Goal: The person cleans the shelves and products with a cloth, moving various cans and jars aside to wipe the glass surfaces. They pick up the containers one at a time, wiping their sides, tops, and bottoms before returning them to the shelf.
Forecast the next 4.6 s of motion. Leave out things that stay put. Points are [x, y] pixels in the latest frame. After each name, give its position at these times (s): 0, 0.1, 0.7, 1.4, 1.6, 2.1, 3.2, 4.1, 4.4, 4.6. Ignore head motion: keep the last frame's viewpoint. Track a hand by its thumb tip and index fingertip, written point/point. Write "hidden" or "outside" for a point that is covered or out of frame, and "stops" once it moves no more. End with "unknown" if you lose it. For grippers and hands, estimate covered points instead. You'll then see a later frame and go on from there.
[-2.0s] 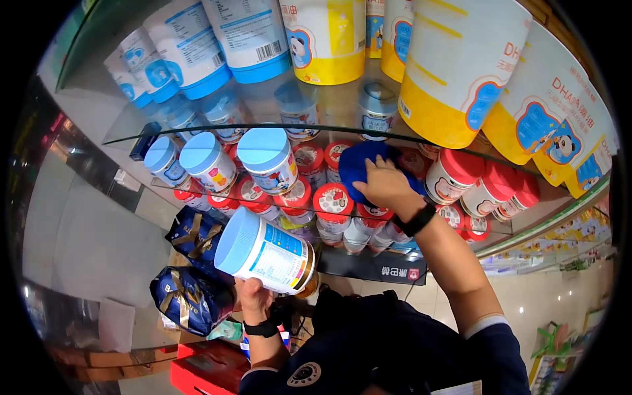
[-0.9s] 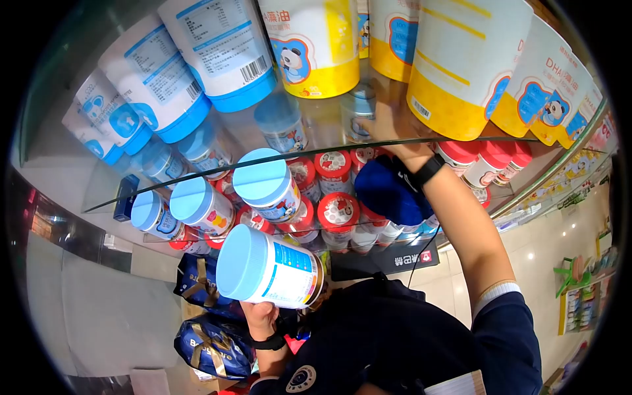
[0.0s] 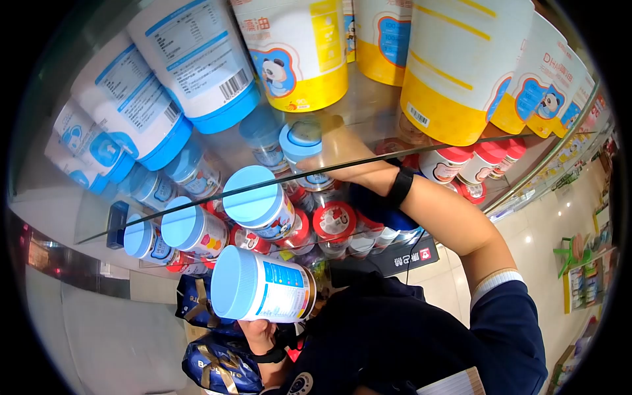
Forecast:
dark blue cloth: [380, 207] [380, 207] [364, 144] [363, 147] [383, 182] [426, 213] [402, 184] stops
white can with light blue lid: [264, 286] [264, 286] [263, 294] [271, 286] [283, 279] [296, 278] [295, 293] [341, 220] [353, 204] [348, 191]
jar with blue handled lid: [308, 153] [310, 154] [310, 154] [310, 154] [310, 154] [310, 154] [347, 132] [353, 134] stops
left hand: [259, 320]/[242, 280] [260, 320]/[242, 279] [253, 318]/[249, 284] [264, 308]/[260, 272] [278, 300]/[273, 263] [295, 305]/[282, 265] [304, 326]/[281, 289] [361, 242]/[319, 202] [371, 230]/[334, 177] [361, 215]/[329, 176]
right hand: [305, 158]/[307, 133] [319, 165]/[320, 133] [356, 166]/[340, 149] [360, 169]/[364, 151] [380, 211]/[380, 186] [439, 217]/[431, 193] [335, 132]/[345, 92] [380, 230]/[363, 190] [376, 244]/[374, 191] [360, 228]/[385, 178]

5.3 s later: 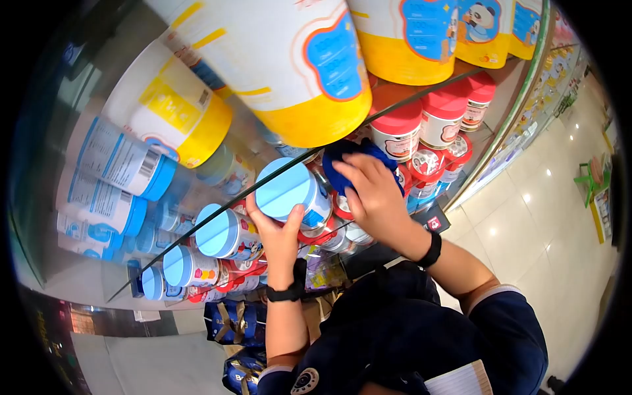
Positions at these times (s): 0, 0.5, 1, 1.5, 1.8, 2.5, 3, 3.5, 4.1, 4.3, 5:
dark blue cloth: [354, 161] [350, 190] [411, 193] [455, 196] [458, 197] [447, 191] [446, 193] [448, 196] [458, 195] stops
white can with light blue lid: [294, 194] [305, 193] [316, 187] [313, 186] [302, 188] [302, 188] [306, 192] [290, 202] stops
left hand: [299, 204]/[255, 184] [318, 184]/[280, 156] [333, 177]/[291, 149] [334, 176]/[306, 145] [246, 204]/[215, 204] [235, 210]/[190, 208] [320, 183]/[284, 155] [232, 183]/[227, 174] [228, 162]/[224, 159] [232, 157]/[226, 153] [274, 132]/[262, 127]
right hand: [347, 194]/[338, 165] [369, 210]/[352, 197] [450, 205]/[440, 181] [488, 201]/[481, 181] [487, 201]/[479, 182] [469, 197]/[456, 177] [467, 199]/[458, 177] [469, 198]/[460, 176] [475, 197]/[468, 175] stops

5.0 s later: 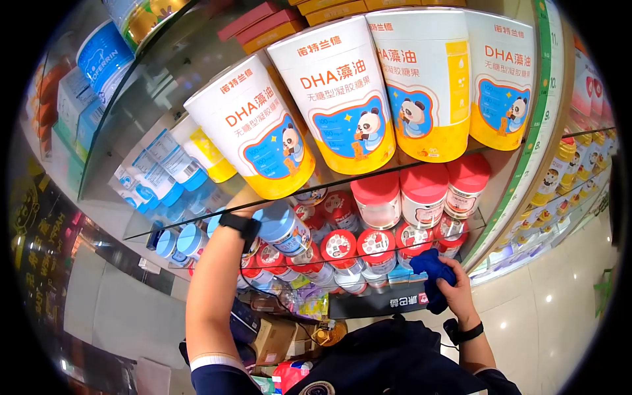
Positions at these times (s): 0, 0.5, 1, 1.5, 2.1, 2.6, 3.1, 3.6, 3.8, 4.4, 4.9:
dark blue cloth: [433, 275] [432, 278] [438, 286] [430, 282] [412, 282] [390, 284] [336, 222] [361, 243] [384, 261] [446, 283] [427, 271]
white jar with red lid: [377, 200] [377, 200] [377, 200] [377, 200] [377, 200] [377, 200] [377, 200] [377, 200] [377, 200] [378, 199] [352, 219]
left hand: [280, 176]/[277, 169] [309, 153]/[302, 146] [302, 153]/[295, 146] [293, 155]/[286, 148] [295, 213]/[271, 198] [290, 221]/[274, 196] [285, 222]/[274, 195] [286, 222]/[275, 199] [355, 238]/[333, 207] [394, 202]/[362, 181] [369, 235]/[328, 208]
right hand: [438, 282]/[440, 260] [436, 288]/[438, 267] [443, 294]/[446, 273] [434, 290]/[436, 269] [418, 286]/[416, 265] [399, 292]/[394, 271] [321, 248]/[317, 225] [373, 271]/[354, 258] [397, 284]/[386, 259] [463, 285]/[449, 266] [440, 276]/[433, 246]

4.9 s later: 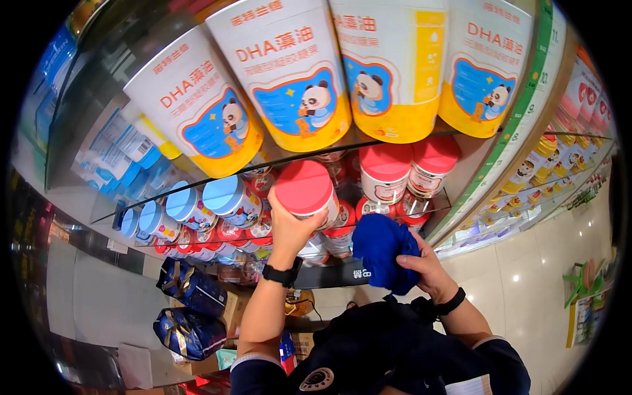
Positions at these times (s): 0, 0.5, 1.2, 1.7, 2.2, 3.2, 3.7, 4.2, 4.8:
dark blue cloth: [385, 252] [259, 208] [311, 204] [329, 186] [353, 187] [409, 247] [430, 200] [346, 232] [356, 175]
white jar with red lid: [307, 195] [283, 229] [277, 213] [280, 203] [286, 174] [274, 181] stops
white jar with red lid: [385, 173] [385, 173] [385, 173] [385, 173] [385, 173] [385, 173] [377, 175] [320, 210] [325, 205]
left hand: [325, 211]/[283, 182] [307, 233]/[266, 204] [293, 231]/[247, 202] [297, 224]/[253, 204] [298, 203]/[262, 183] [400, 204]/[352, 151] [398, 190]/[343, 152] [340, 219]/[269, 203] [346, 219]/[274, 190]
right hand: [398, 259]/[392, 226] [271, 226]/[255, 192] [286, 162]/[289, 145] [327, 210]/[312, 191] [336, 174]/[345, 159] [412, 248]/[420, 224] [426, 223]/[439, 181] [366, 257]/[345, 241] [364, 176]/[359, 157]

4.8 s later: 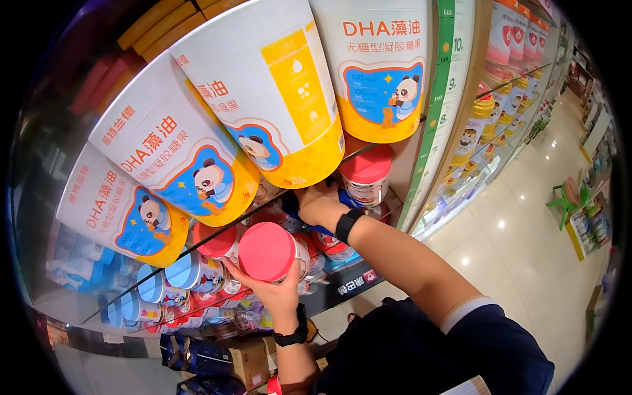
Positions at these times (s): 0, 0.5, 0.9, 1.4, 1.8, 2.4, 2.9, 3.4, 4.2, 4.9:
dark blue cloth: [299, 207] [330, 235] [323, 205] [348, 232] [417, 243] [461, 239] [448, 244] [413, 256] [340, 222] [369, 203]
white jar with red lid: [274, 253] [273, 254] [274, 254] [276, 230] [277, 209] stops
white jar with red lid: [366, 175] [366, 175] [366, 175] [366, 175] [366, 175] [366, 167] [350, 205] [324, 235] [317, 229] [324, 231]
left hand: [298, 260]/[222, 257] [296, 261]/[224, 255] [305, 264]/[238, 263] [304, 244]/[241, 243] [370, 232]/[318, 203] [390, 174]/[335, 157] [372, 215]/[320, 195] [349, 249]/[289, 229] [343, 242]/[293, 225] [350, 245]/[293, 224]
right hand: [306, 207]/[297, 188] [344, 235]/[324, 224] [301, 223]/[282, 209] [364, 254]/[339, 242] [428, 235]/[420, 222] [474, 256]/[458, 226] [457, 240]/[437, 229] [410, 244]/[406, 220] [342, 209]/[337, 188] [339, 210]/[338, 187]

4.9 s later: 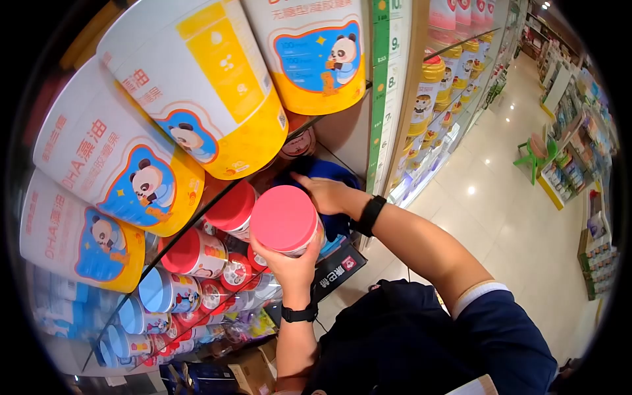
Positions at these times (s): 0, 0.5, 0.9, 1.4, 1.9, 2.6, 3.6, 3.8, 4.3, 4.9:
dark blue cloth: [331, 188] [334, 176] [342, 192] [384, 227] [401, 230] [397, 224] [386, 227] [383, 230] [392, 235] [392, 234]
white jar with red lid: [195, 254] [195, 254] [195, 254] [195, 254] [195, 254] [195, 254] [199, 252] [215, 241] [244, 230] [214, 231]
white jar with red lid: [233, 209] [233, 209] [233, 209] [233, 209] [233, 209] [247, 207] [268, 200] [268, 200] [268, 200] [280, 187]
white jar with red lid: [287, 223] [288, 223] [289, 222] [311, 193] [318, 160] [322, 156] stops
left hand: [316, 232]/[254, 222] [314, 234]/[252, 223] [317, 235]/[256, 225] [337, 212]/[284, 195] [346, 175]/[300, 172] [255, 200]/[219, 180] [205, 247]/[170, 226] [218, 240]/[180, 216] [266, 227]/[225, 184] [283, 195]/[248, 165]
right hand: [301, 200]/[295, 177] [313, 182]/[317, 153] [341, 210]/[326, 183] [390, 222]/[378, 202] [409, 224]/[398, 204] [402, 214]/[391, 196] [391, 215]/[381, 197] [388, 217]/[380, 199] [398, 224]/[389, 203] [398, 224]/[389, 204]

